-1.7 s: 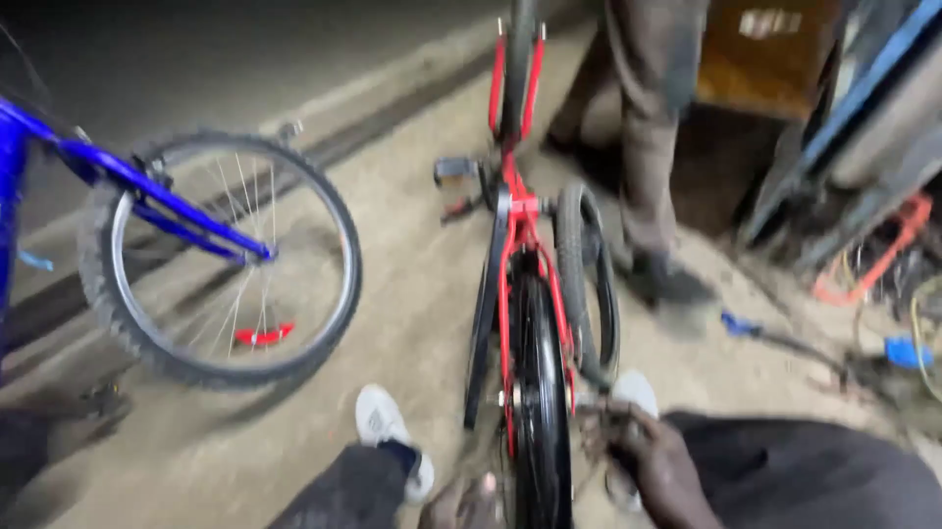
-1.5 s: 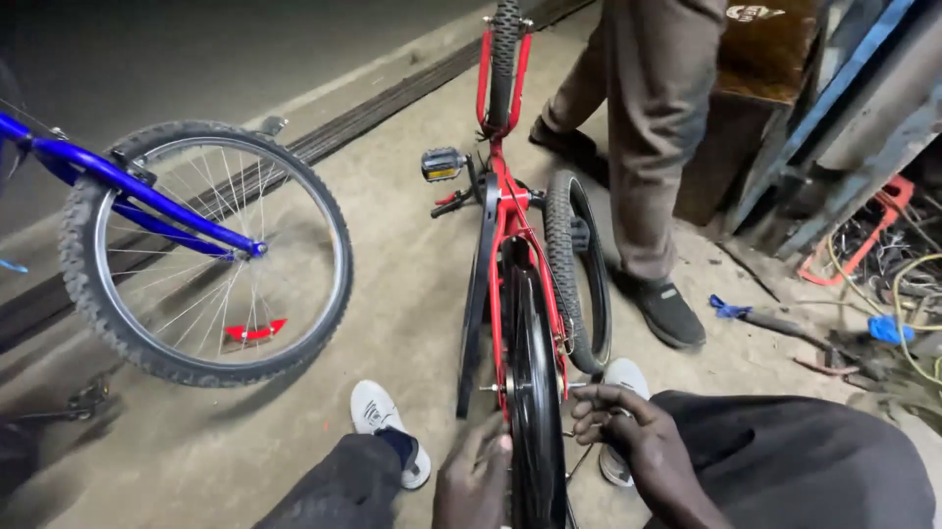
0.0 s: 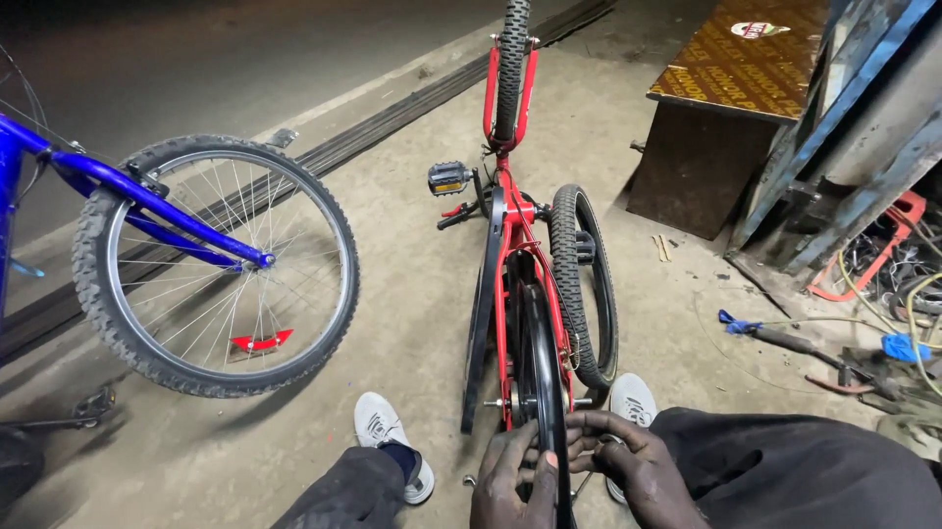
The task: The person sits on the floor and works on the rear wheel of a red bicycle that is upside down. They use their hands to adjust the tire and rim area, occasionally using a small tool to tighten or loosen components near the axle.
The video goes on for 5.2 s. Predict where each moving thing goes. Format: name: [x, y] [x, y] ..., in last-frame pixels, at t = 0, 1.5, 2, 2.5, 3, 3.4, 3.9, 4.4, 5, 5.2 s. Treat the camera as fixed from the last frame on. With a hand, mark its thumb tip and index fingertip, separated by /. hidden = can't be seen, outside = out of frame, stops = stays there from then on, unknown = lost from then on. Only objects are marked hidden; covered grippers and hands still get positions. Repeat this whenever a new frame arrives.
black bicycle wheel without tire: [542, 411] [541, 412] [540, 413] [541, 413] [540, 414] [539, 412] [543, 419] [546, 454] [549, 485] [549, 484]
left hand: [550, 454]/[540, 417] [550, 452]/[540, 414] [549, 453]/[539, 418] [551, 455]/[540, 416] [549, 453]/[541, 415] [551, 458]/[534, 417] [547, 457]/[542, 426] [525, 449]/[534, 420] [528, 448]/[539, 411] [532, 448]/[537, 406]
right hand: [592, 443]/[564, 421] [593, 438]/[565, 417] [594, 440]/[564, 417] [593, 438]/[565, 418] [593, 437]/[566, 414] [593, 437]/[567, 413] [600, 438]/[573, 415] [589, 442]/[567, 427] [579, 410]/[567, 392] [579, 409]/[566, 389]

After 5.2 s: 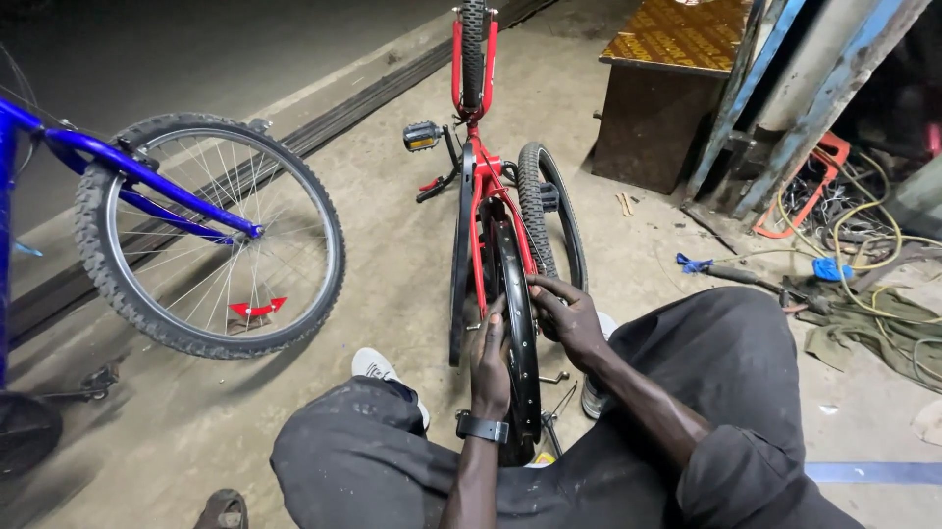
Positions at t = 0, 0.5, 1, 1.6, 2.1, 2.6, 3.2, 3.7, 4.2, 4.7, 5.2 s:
black bicycle wheel without tire: [514, 342] [517, 344] [521, 295] [518, 284] [516, 283] [511, 284] stops
round metal spoke wrench: hidden hidden hidden [550, 300] [549, 301] [549, 302] [550, 301] [537, 277] [536, 272] [535, 269] [551, 286]
left hand: [498, 313]/[502, 288] [501, 318]/[499, 288] [528, 311]/[514, 285] [518, 309]/[500, 286] [523, 303]/[509, 280] [519, 305]/[505, 280] [518, 305]/[507, 279] [517, 326]/[506, 295] [517, 339]/[506, 299] [515, 322]/[508, 297] [514, 318]/[507, 298]
right hand: [536, 289]/[526, 277] [541, 282]/[528, 275] [559, 282]/[544, 272] [528, 288]/[516, 279] [530, 288]/[520, 277] [529, 289]/[520, 277] [529, 289]/[519, 279] [511, 272]/[517, 279] [510, 266]/[515, 275] [511, 258]/[511, 271] [532, 272]/[524, 282]

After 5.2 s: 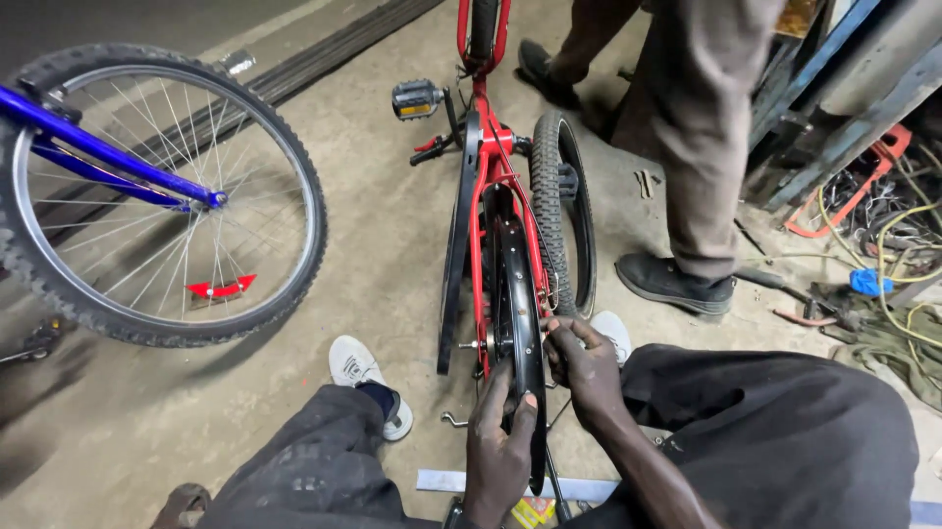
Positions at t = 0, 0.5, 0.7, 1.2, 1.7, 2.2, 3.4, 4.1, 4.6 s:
black bicycle wheel without tire: [520, 350] [521, 361] [525, 369] [523, 383] [518, 385] [520, 381] [538, 361] [531, 367] [521, 368]
left hand: [528, 395]/[519, 358] [511, 388]/[508, 345] [511, 381]/[510, 339] [517, 330]/[504, 293] [513, 293]/[503, 260] [511, 297]/[501, 263] [517, 324]/[521, 329] [514, 322]/[517, 318] [515, 327]/[510, 315]
right hand: [552, 321]/[540, 330] [557, 321]/[541, 331] [561, 323]/[544, 334] [571, 329]/[552, 338] [572, 330]/[555, 338] [575, 326]/[556, 336] [553, 328]/[541, 316] [567, 328]/[549, 324] [570, 336]/[570, 296]

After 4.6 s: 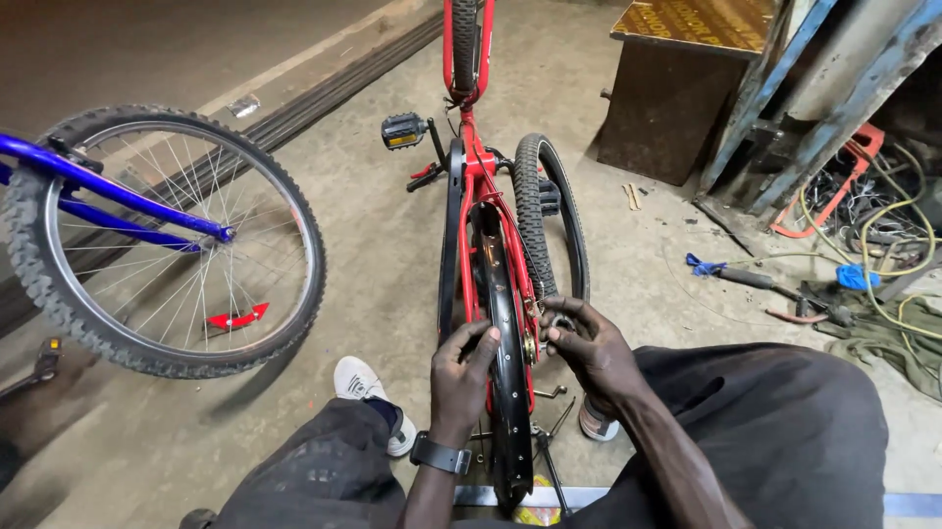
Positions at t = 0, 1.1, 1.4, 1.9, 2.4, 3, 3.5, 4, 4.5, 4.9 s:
round metal spoke wrench: [559, 326] [538, 315] [526, 330] hidden hidden hidden hidden [530, 304] [541, 310] [540, 313]
right hand: [548, 336]/[548, 300] [545, 323]/[530, 296] [523, 336]/[519, 311] [516, 338]/[521, 325] [515, 331]/[514, 319] [515, 328]/[515, 318] [516, 320]/[511, 310] [541, 312]/[531, 308] [559, 305]/[548, 308] [556, 310]/[544, 308]

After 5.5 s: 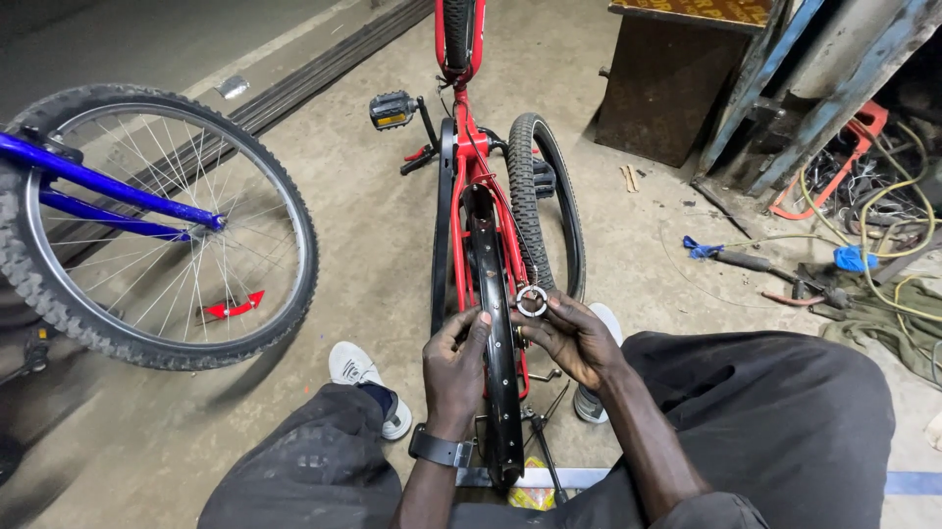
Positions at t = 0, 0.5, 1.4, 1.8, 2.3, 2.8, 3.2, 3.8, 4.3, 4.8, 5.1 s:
right hand: [550, 301]/[539, 300] [519, 299]/[512, 281] [507, 312]/[500, 291] [508, 318]/[503, 294] [505, 326]/[500, 297] [499, 334]/[505, 302] [500, 334]/[507, 302] [503, 329]/[503, 298] [505, 324]/[507, 301] [505, 321]/[499, 300] [505, 319]/[498, 300]

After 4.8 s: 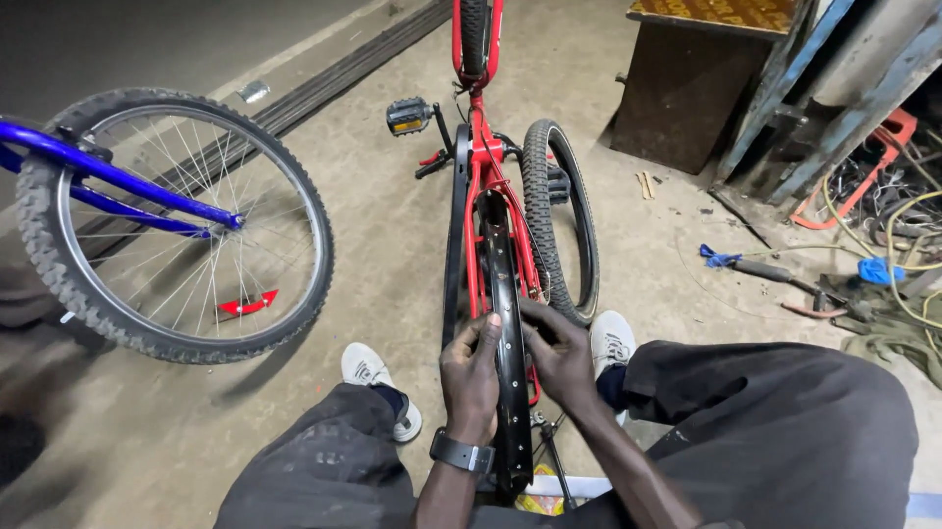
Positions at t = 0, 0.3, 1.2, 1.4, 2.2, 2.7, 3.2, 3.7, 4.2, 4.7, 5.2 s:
left hand: [495, 317]/[502, 313] [498, 320]/[504, 317] [499, 318]/[506, 325] [496, 322]/[510, 339] [498, 321]/[490, 314] [497, 320]/[493, 306] [502, 328]/[488, 299] [502, 336]/[490, 303] [502, 359]/[487, 308] [507, 368]/[495, 314] [509, 366]/[498, 315]
right hand: [520, 322]/[514, 301] [519, 320]/[513, 301] [523, 298]/[523, 292] [521, 298]/[512, 300] [525, 303]/[504, 305] [516, 308]/[509, 296] [525, 323]/[525, 307] [534, 318]/[529, 303] [534, 317]/[534, 301] [527, 317]/[524, 297] [520, 329]/[517, 296]

